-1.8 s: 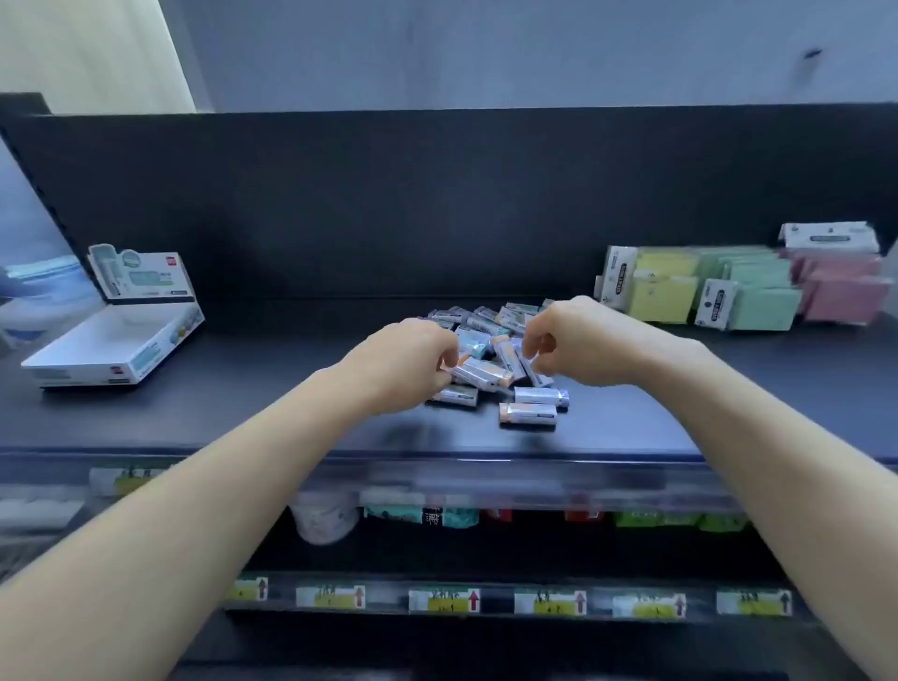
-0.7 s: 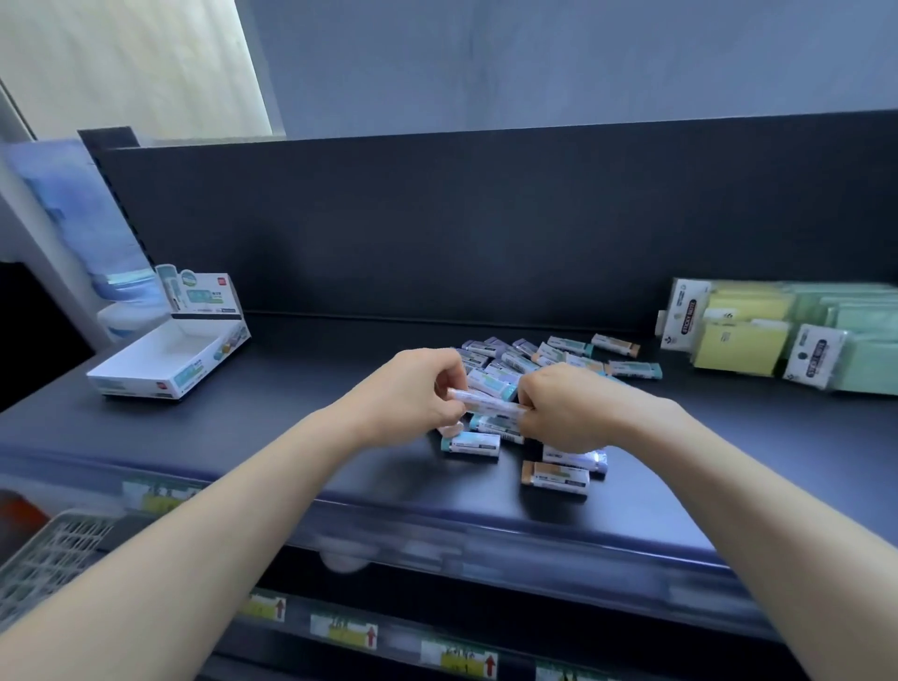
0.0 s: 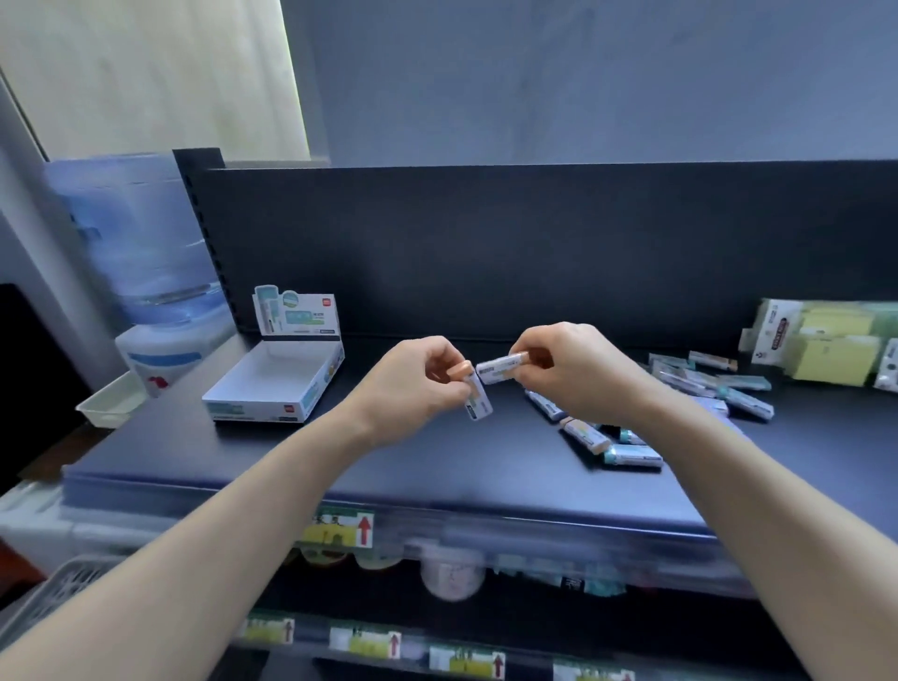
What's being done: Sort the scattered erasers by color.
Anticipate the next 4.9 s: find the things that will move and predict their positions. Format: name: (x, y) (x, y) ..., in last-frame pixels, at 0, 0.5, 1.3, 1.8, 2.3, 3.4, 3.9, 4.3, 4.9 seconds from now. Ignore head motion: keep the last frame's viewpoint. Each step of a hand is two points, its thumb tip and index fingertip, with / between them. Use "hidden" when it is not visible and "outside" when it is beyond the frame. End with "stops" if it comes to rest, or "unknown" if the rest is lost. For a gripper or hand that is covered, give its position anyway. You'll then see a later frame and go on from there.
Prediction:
orange eraser: (473, 392) (351, 372) (272, 324) (262, 324) (292, 353) (282, 364) (272, 355) stops
orange eraser: (501, 366) (387, 348) (302, 292) (269, 298) (285, 323) (279, 351) (264, 361) (268, 366) hidden
left hand: (468, 388)/(465, 385) (354, 368)/(342, 364) (270, 331)/(272, 318) (253, 329)/(255, 320) (279, 346)/(290, 338) (256, 348)/(272, 348) (239, 338)/(252, 336) (233, 337)/(246, 337) (354, 328)/(368, 331)
right hand: (520, 365)/(513, 372) (404, 353)/(412, 346) (299, 298)/(302, 299) (266, 293)/(282, 305) (290, 325)/(301, 321) (294, 347)/(286, 346) (285, 352)/(270, 355) (292, 360)/(290, 358) (427, 344)/(412, 345)

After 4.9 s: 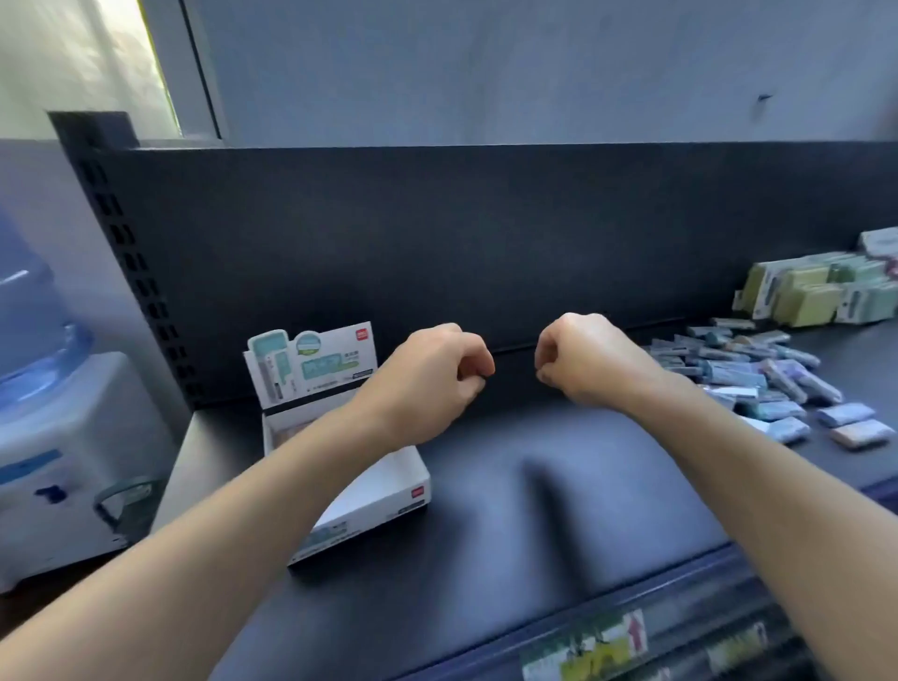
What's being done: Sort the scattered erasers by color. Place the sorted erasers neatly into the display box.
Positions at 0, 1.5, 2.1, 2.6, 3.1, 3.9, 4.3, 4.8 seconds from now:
teal eraser: hidden (661, 383) (565, 346) (304, 416) (319, 455) (303, 471) (302, 489) (302, 489)
teal eraser: hidden (690, 399) (584, 355) (385, 397) (360, 394) (325, 437) (296, 465) (305, 469)
left hand: (477, 371)/(493, 371) (646, 379)/(644, 373) (557, 357)/(559, 348) (310, 434)/(305, 418) (311, 464)/(308, 449) (297, 458)/(301, 451) (260, 432)/(273, 428) (294, 429)/(307, 425)
right hand: (551, 369)/(538, 375) (704, 408)/(738, 399) (598, 365)/(606, 365) (386, 410)/(391, 398) (360, 405)/(366, 390) (329, 445)/(326, 424) (311, 491)/(315, 467) (347, 436)/(333, 439)

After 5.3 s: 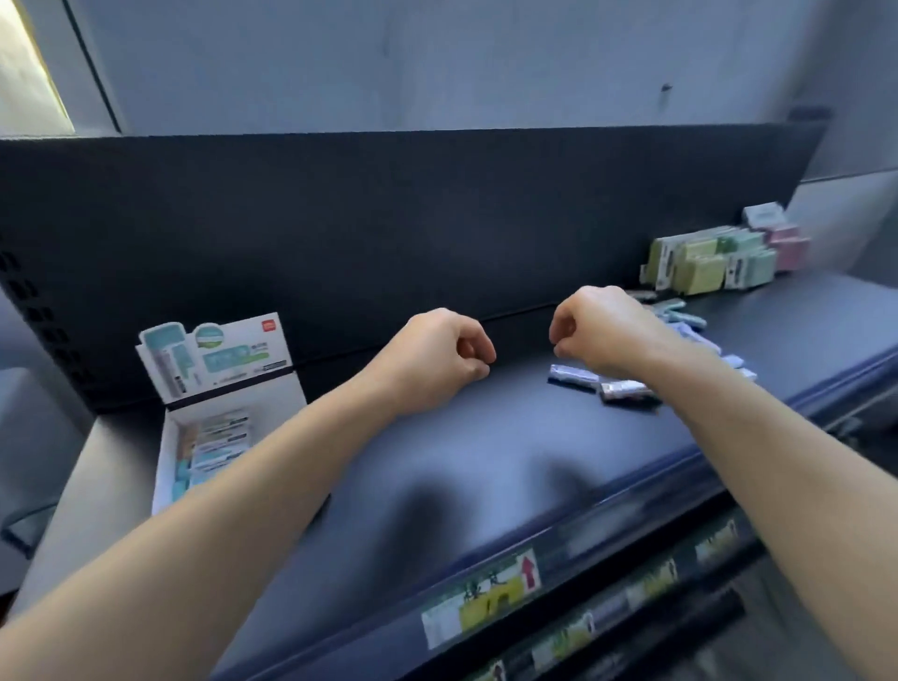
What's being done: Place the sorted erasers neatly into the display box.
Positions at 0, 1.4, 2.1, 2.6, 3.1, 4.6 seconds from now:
purple eraser: (575, 376) (577, 356) (317, 380) (150, 449) (155, 441) (223, 497)
orange eraser: hidden (635, 355) (394, 363) (240, 438) (214, 465) (224, 490)
left hand: (483, 361)/(493, 360) (577, 364)/(579, 359) (331, 396)/(326, 386) (167, 450)/(172, 442) (167, 459)/(162, 438) (206, 496)/(213, 484)
right hand: (566, 344)/(551, 351) (638, 356)/(655, 351) (406, 363)/(399, 355) (274, 427)/(268, 425) (240, 452)/(234, 447) (268, 426)/(262, 443)

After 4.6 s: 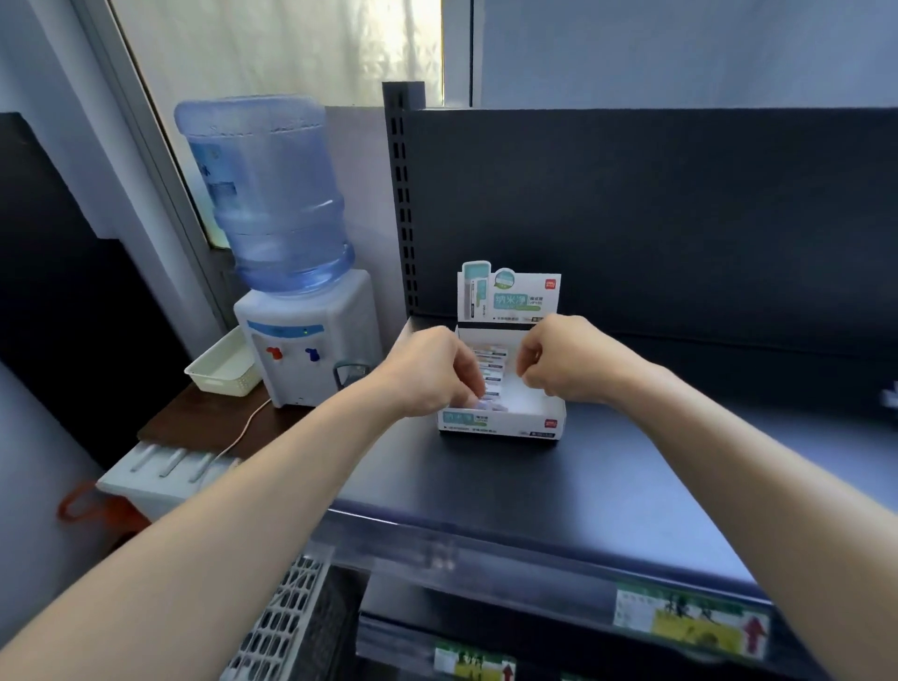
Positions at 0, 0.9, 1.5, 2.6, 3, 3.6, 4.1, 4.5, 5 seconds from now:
teal eraser: hidden hidden hidden outside outside outside outside (702, 372) (502, 342)
teal eraser: hidden hidden hidden hidden hidden outside (818, 363) (664, 335) (541, 312)
left hand: (475, 400)/(482, 393) (568, 348)/(584, 347) outside outside outside outside outside/(890, 390) (686, 369)/(685, 371) (493, 338)/(479, 328)
right hand: (532, 367)/(522, 378) (632, 370)/(612, 375) outside outside outside outside outside (715, 326)/(728, 307) (551, 303)/(545, 293)

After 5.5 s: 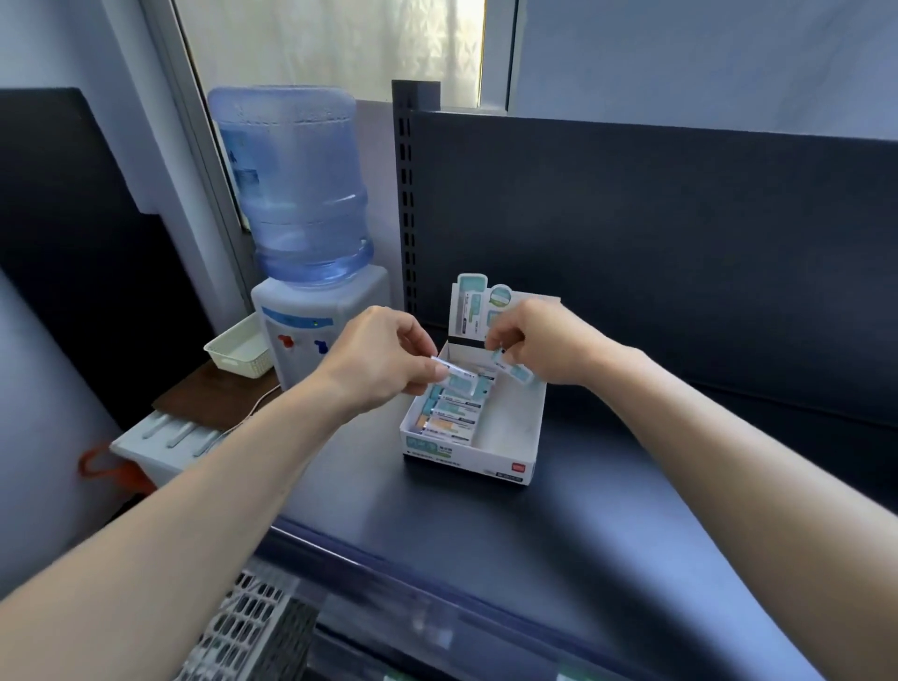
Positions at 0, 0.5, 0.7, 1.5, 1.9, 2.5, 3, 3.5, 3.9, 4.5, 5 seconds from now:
teal eraser: (456, 376) (470, 380) (473, 376) (517, 390) (517, 388) (525, 392) (544, 401) stops
teal eraser: (512, 366) (508, 376) (513, 375) (542, 384) stops
left hand: (448, 371)/(434, 364) (456, 377)/(443, 368) (461, 370)/(446, 361) (508, 377)/(500, 367) (503, 374)/(496, 369) (518, 381)/(511, 380) (526, 373)/(528, 374) outside outside outside outside
right hand: (514, 346)/(487, 346) (513, 350)/(489, 356) (518, 348)/(494, 354) (563, 329)/(556, 340) (566, 333)/(559, 343) (580, 357)/(579, 366) (689, 404)/(684, 414) outside outside outside outside

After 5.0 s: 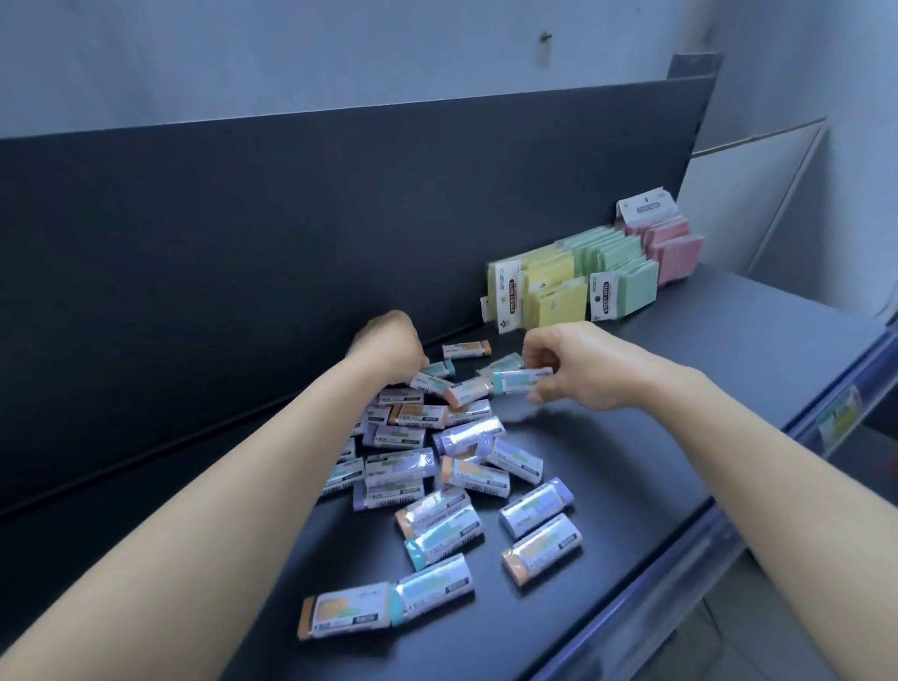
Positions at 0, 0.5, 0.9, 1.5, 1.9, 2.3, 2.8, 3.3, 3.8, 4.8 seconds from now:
teal eraser: (436, 369) (439, 363) (404, 379) outside outside outside outside outside outside outside
teal eraser: (521, 381) (535, 356) (479, 355) (142, 479) outside outside outside outside outside outside
left hand: (423, 359)/(416, 362) (424, 366)/(430, 362) (399, 389)/(396, 390) outside outside outside outside outside outside outside
right hand: (525, 399)/(534, 374) (543, 361)/(552, 346) (483, 351)/(488, 344) (150, 454)/(123, 465) outside outside outside outside outside outside

